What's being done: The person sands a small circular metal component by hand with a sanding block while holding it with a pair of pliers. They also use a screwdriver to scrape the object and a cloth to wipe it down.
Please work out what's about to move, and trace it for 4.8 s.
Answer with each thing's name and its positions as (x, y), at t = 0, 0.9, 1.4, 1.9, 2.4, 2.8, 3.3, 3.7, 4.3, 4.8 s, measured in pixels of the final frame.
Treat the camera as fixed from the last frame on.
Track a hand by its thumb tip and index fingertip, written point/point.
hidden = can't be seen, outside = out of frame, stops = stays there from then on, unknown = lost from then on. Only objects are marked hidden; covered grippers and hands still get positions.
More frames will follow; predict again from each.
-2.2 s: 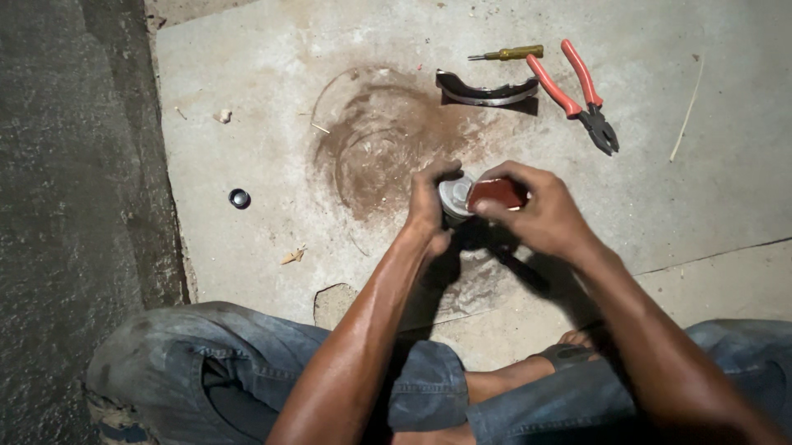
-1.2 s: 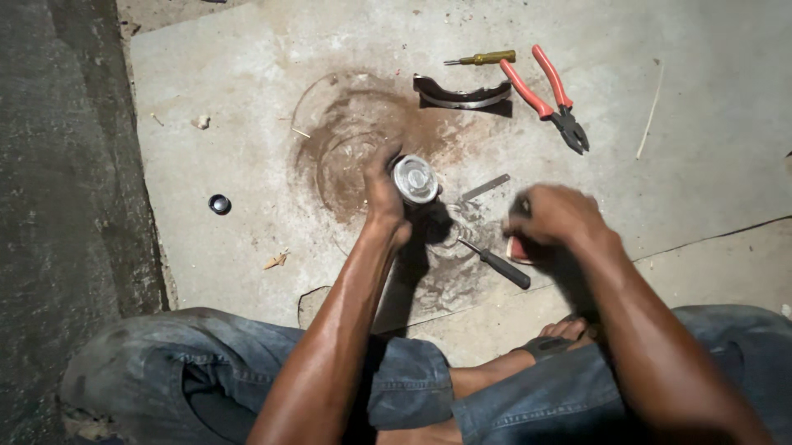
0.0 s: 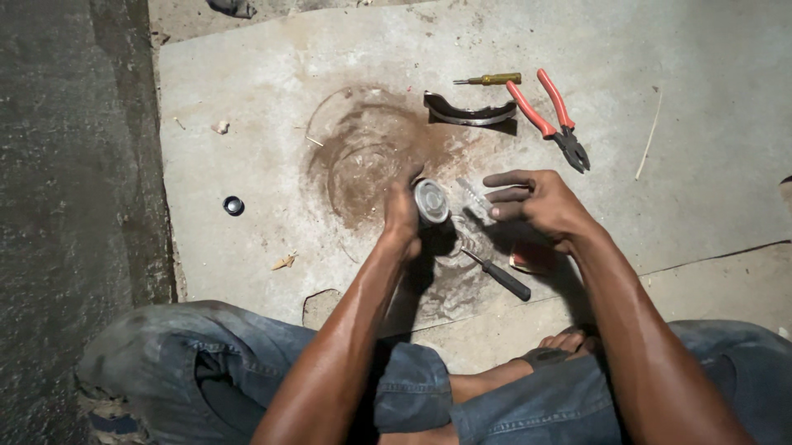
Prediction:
round silver metal component: (429, 201) (423, 195) (443, 205) (448, 212) (454, 219) (450, 226) (454, 227) stops
short hacksaw blade: (475, 197) (482, 199) (492, 189) (481, 181) (478, 170) (469, 182) (470, 181) (467, 186) (458, 198) (463, 191)
left hand: (411, 161)/(427, 162) (404, 159)/(426, 169) (428, 167)/(454, 191) (434, 182)/(457, 186) (443, 187)/(467, 195) (450, 193)/(476, 195) (449, 191)/(476, 201) (453, 196)/(481, 195) (459, 198)/(478, 207) (456, 195)/(474, 205)
right hand: (499, 215)/(488, 182) (514, 201)/(503, 181) (516, 171)/(515, 163) (463, 200)/(469, 193) (456, 196)/(463, 192) (450, 201)/(454, 189) (450, 204)/(454, 195) (448, 210)/(450, 196) (451, 217)/(458, 207) (451, 219)/(458, 206)

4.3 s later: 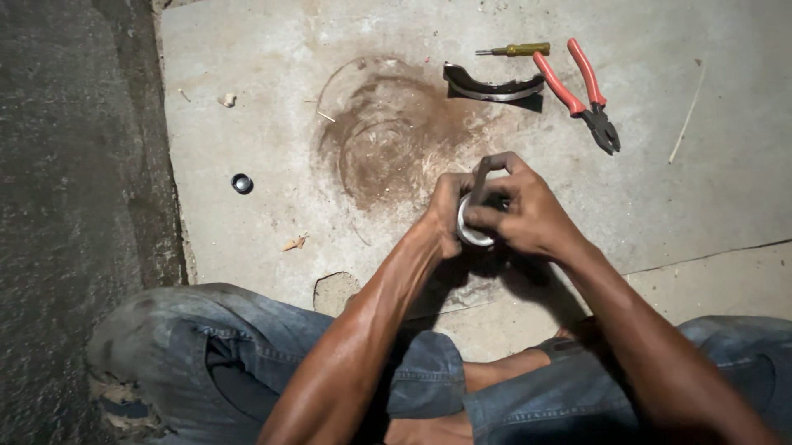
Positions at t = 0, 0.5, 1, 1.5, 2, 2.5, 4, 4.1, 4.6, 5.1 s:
round silver metal component: (471, 220) (474, 215) (470, 197) (470, 201) (468, 199) (463, 195) (462, 194) (459, 191) (462, 194) (464, 196)
short hacksaw blade: (480, 180) (486, 173) (517, 160) (506, 154) (500, 153) (505, 161) (503, 164) (526, 153) (506, 167) (507, 180)
left hand: (480, 179)/(499, 190) (476, 176)/(495, 188) (458, 156)/(476, 163) (461, 166)/(459, 176) (460, 164)/(456, 178) (444, 156)/(453, 172) (464, 166)/(449, 151) (428, 149)/(450, 163) (432, 139)/(466, 166) (442, 147)/(463, 165)
right hand: (472, 200)/(480, 190) (472, 202)/(479, 189) (492, 171)/(489, 174) (475, 176)/(480, 179) (477, 173)/(482, 176) (475, 174)/(482, 176) (474, 184)/(482, 184) (493, 172)/(494, 173) (513, 169)/(509, 161) (485, 179)/(489, 170)

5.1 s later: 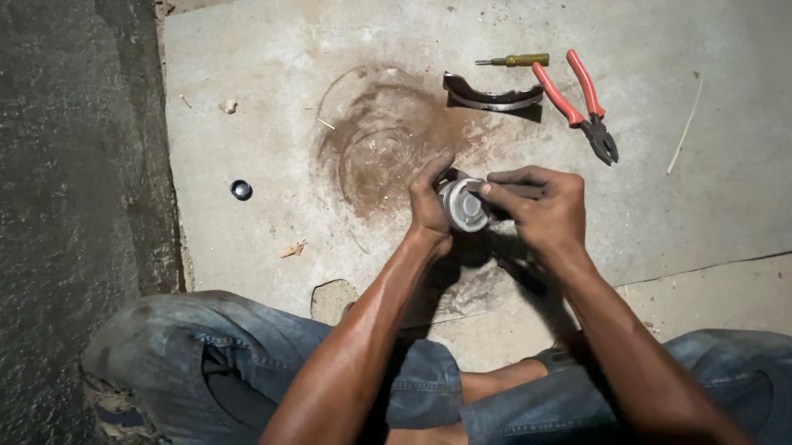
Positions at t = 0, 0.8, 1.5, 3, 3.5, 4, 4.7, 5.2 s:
short hacksaw blade: (507, 189) hidden hidden hidden (490, 197) (495, 204) stops
left hand: (443, 155)/(464, 173) (452, 174)/(454, 181) (453, 174)/(458, 179) (446, 170)/(450, 174) (451, 173)/(450, 179) (455, 174)/(458, 181) stops
right hand: (486, 189)/(490, 179) (476, 191)/(484, 203) (476, 193)/(482, 198) (485, 183)/(489, 185) (473, 196)/(492, 194) (475, 199)/(490, 196) (479, 203)/(494, 199) (482, 201)/(496, 200)

